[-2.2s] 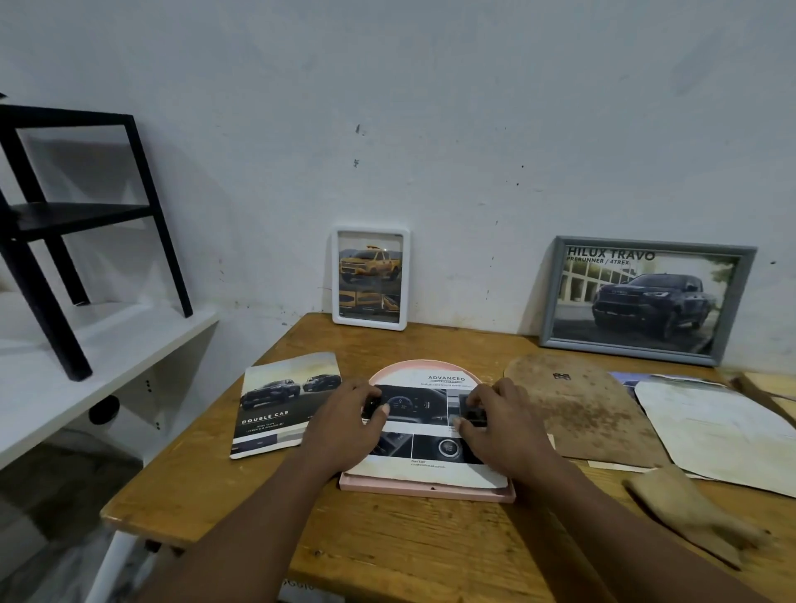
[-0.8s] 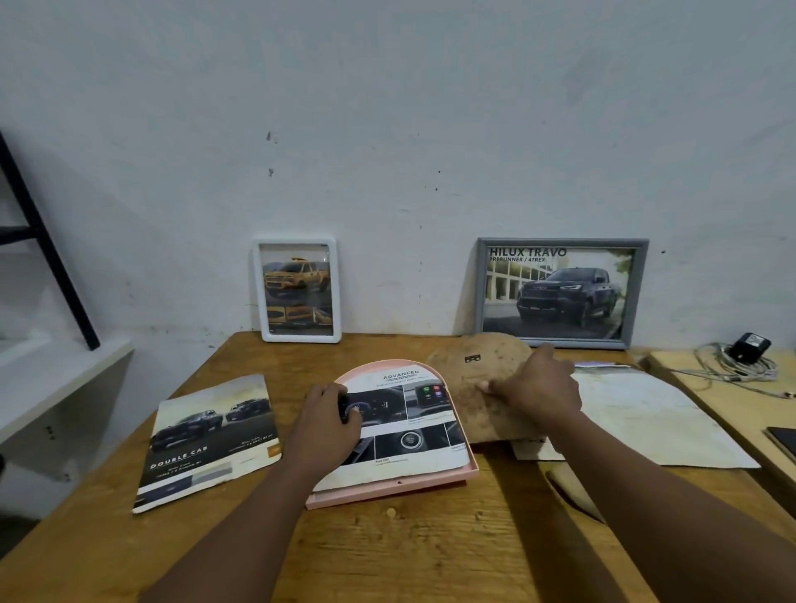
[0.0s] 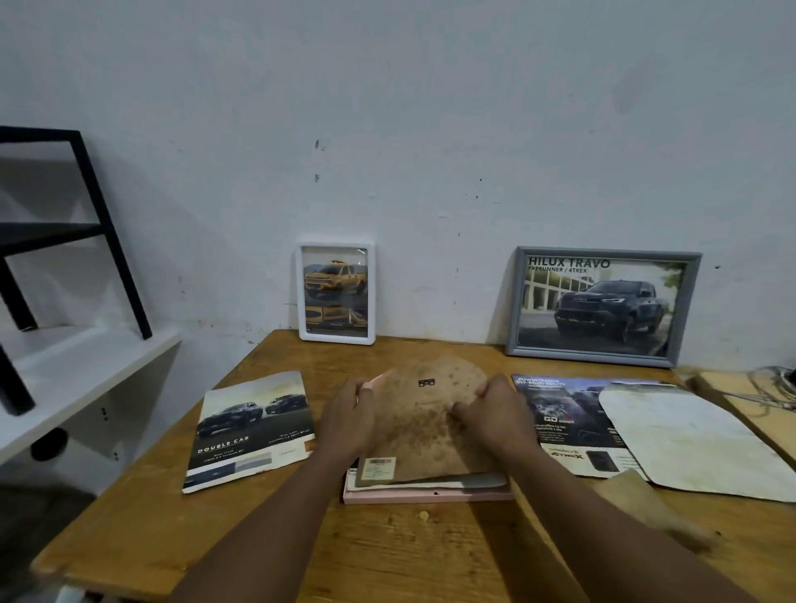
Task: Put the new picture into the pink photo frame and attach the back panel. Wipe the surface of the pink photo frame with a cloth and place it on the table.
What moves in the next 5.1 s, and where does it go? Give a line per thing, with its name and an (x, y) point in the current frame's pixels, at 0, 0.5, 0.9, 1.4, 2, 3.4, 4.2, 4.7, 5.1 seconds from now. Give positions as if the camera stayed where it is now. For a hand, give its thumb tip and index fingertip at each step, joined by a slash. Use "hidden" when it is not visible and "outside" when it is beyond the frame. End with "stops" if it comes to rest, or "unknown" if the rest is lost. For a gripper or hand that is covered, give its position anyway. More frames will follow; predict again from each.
pink arched photo frame: (427, 492) (427, 492) (427, 492) (427, 492) (427, 492) (477, 403) (448, 419) (454, 430) (450, 435)
arched picture of a white truck: (429, 484) hidden hidden hidden hidden hidden (446, 410) (453, 426) (434, 424)
arched brown back panel: (425, 420) (421, 428) (422, 434) (421, 434) (419, 436) (477, 400) hidden hidden hidden
tan wiping cloth: (649, 507) (649, 507) (649, 507) (649, 507) (649, 507) (649, 507) (649, 507) (649, 507) (595, 481)
left hand: (365, 382)/(372, 382) (377, 404)/(378, 383) (387, 402)/(383, 389) (397, 405)/(386, 382) (405, 414)/(390, 384) (442, 381)/(435, 372) (407, 380)/(400, 374) (422, 414)/(399, 385) (523, 441)/(504, 396)
right hand: (450, 401)/(482, 392) (441, 409)/(474, 390) (434, 401)/(454, 378) (428, 402)/(443, 386) (428, 405)/(438, 391) (526, 334)/(516, 336) (480, 391)/(486, 378) (481, 418)/(486, 399) (570, 459)/(562, 437)

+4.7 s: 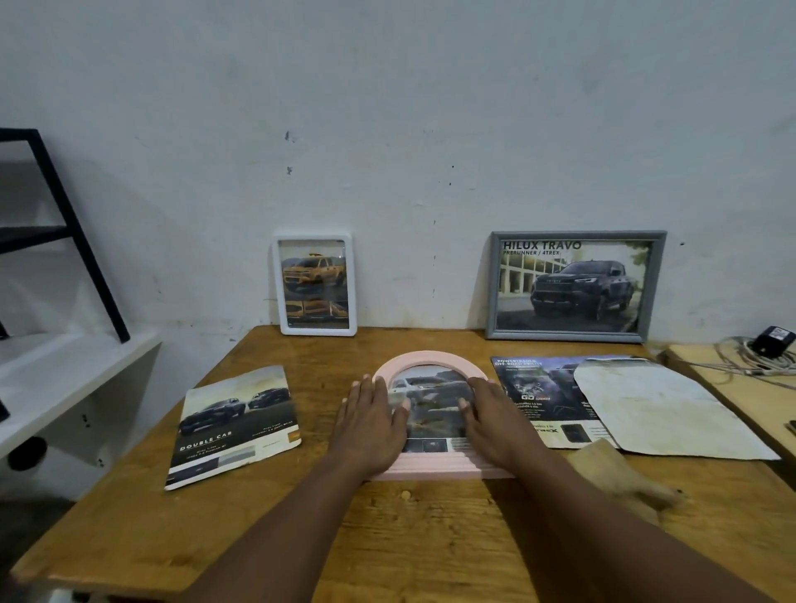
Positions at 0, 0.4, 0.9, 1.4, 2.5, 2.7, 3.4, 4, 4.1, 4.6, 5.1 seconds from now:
arched picture of a white truck: (434, 409) (414, 408) (429, 412) (436, 409) (416, 407) (449, 399) (443, 404) (438, 404) (437, 404) (434, 407) (441, 409)
tan wiping cloth: (619, 479) (557, 445) (612, 489) (461, 367) hidden hidden hidden (403, 425) (399, 425) (453, 431) (464, 342)
left hand: (403, 399)/(380, 373) (500, 419)/(482, 377) (535, 425)/(524, 379) (388, 384)/(378, 336) (389, 382)/(376, 340) (388, 373)/(373, 339) (389, 370)/(374, 340) (387, 370)/(375, 343) (387, 371)/(375, 343) (388, 370)/(377, 345) (413, 380)/(400, 355)
right hand: (460, 400)/(465, 381) (544, 433)/(537, 412) (598, 465)/(584, 439) (452, 354)/(453, 358) (425, 414)/(430, 397) (392, 416)/(390, 411) (392, 425)/(390, 418) (382, 454)/(393, 443) (390, 458)/(386, 441) (473, 453)/(447, 431) (477, 344)/(465, 342)

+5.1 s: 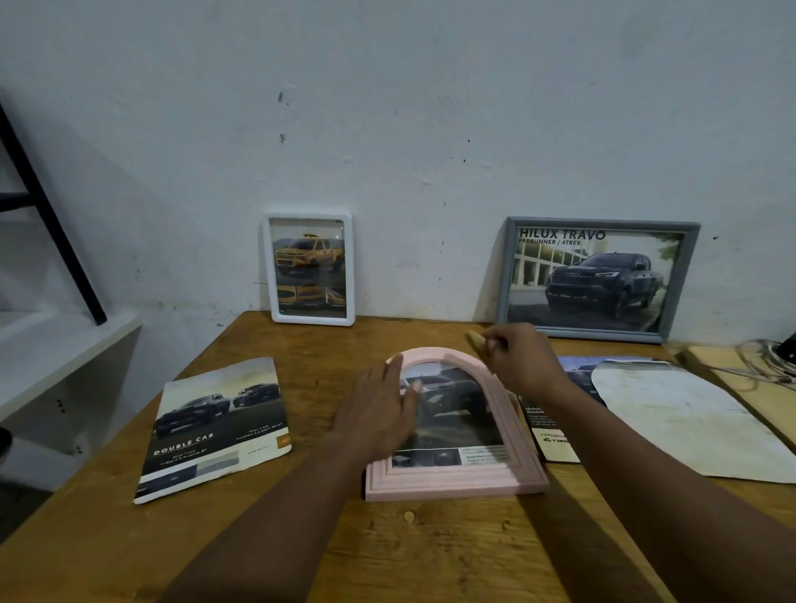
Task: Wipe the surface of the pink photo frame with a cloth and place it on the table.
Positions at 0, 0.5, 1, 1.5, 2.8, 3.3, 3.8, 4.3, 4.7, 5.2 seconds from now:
tan wiping cloth: (480, 344) (491, 388) (446, 466) (412, 502) (414, 378) (416, 350) (439, 360) (463, 375) (485, 377) (518, 398)
left hand: (417, 381)/(403, 351) (423, 383)/(407, 353) (417, 381)/(400, 355) (423, 420)/(410, 379) (406, 340)/(384, 319) (388, 384)/(368, 333) (401, 400)/(393, 338) (399, 400)/(387, 341) (400, 396)/(391, 347) (404, 382)/(394, 345)
right hand: (489, 343)/(476, 339) (503, 412)/(487, 394) (425, 516)/(422, 467) (479, 395)/(478, 370) (460, 407)/(465, 381) (414, 372)/(404, 357) (449, 361)/(436, 356) (468, 381)/(462, 367) (496, 387)/(485, 376) (527, 379)/(516, 384)

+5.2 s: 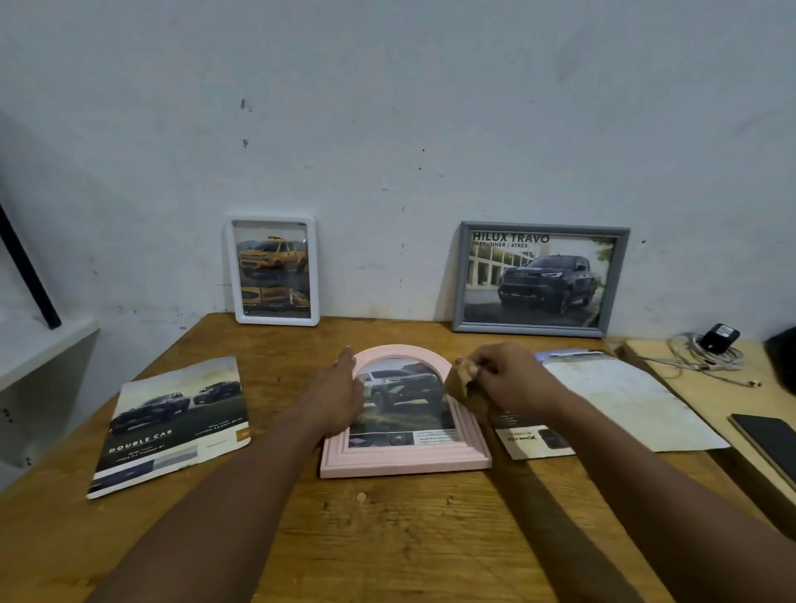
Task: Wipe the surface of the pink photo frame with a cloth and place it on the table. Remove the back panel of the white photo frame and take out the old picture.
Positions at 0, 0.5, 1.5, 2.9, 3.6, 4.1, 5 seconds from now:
pink arched photo frame: (403, 408) (403, 407) (387, 337) (393, 273) stops
arched picture of a white truck: (403, 403) (402, 402) (386, 334) (392, 272) stops
tan wiping cloth: (465, 385) (501, 445) (503, 426) stops
left hand: (364, 377)/(354, 342) (365, 401)/(348, 354) (335, 335)/(317, 289) (368, 291)/(348, 242) (271, 301)/(243, 254) (253, 289)/(222, 264) (226, 273)/(200, 249)
right hand: (473, 368)/(464, 373) (500, 432)/(484, 421) (435, 341)/(454, 315) (428, 285)/(438, 257) (326, 279)/(333, 248) (305, 285)/(314, 271) (314, 264)/(316, 255)

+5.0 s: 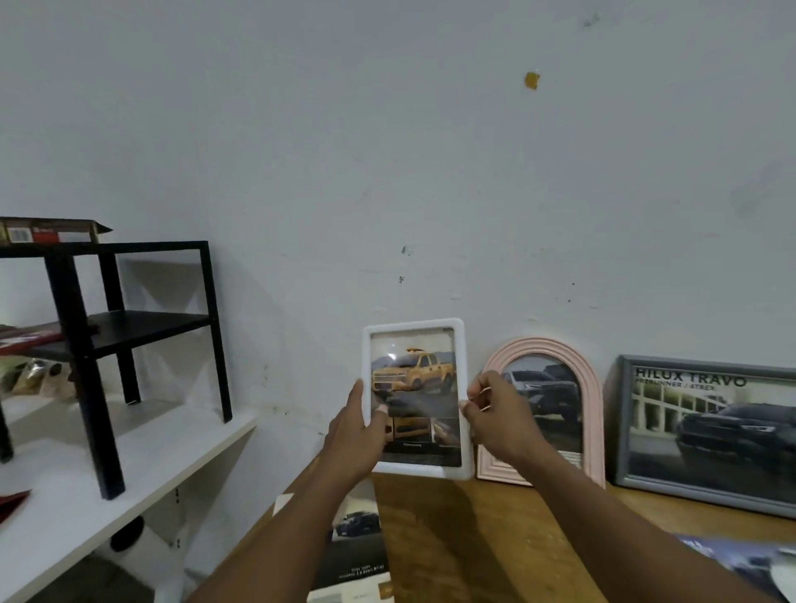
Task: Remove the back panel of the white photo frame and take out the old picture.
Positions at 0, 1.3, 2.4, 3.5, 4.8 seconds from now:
white rectangular photo frame: (417, 398) outside outside stops
picture of a yellow truck: (417, 398) hidden hidden hidden outside
left hand: (382, 403)/(360, 376) (495, 489)/(494, 517) (537, 526)/(502, 489) (517, 502)/(488, 473) (688, 557)/(642, 490)
right hand: (466, 402)/(470, 394) (570, 508)/(576, 511) (572, 537)/(598, 520) (588, 515)/(592, 497) outside

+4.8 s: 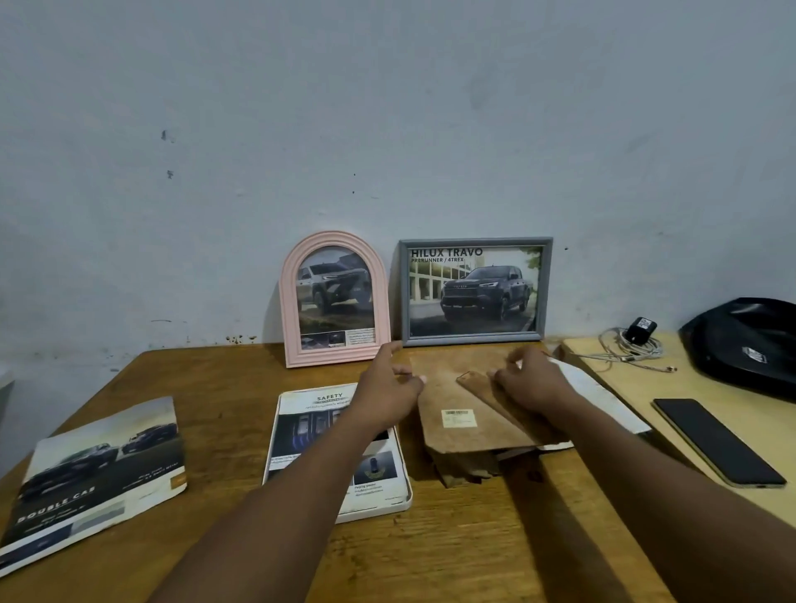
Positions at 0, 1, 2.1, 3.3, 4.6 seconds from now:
rectangular brown back panel with stand: (479, 400) (455, 421) stops
picture of a yellow truck: (333, 445) (333, 445) (340, 449) (336, 451) (568, 394)
left hand: (424, 374)/(402, 339) (311, 378)/(297, 340) (274, 412)/(261, 386) (297, 411)/(281, 384) (524, 386)/(527, 359)
right hand: (492, 370)/(510, 359) (351, 367)/(360, 353) (346, 393)/(363, 371) (345, 406)/(344, 374) (574, 363)/(563, 340)

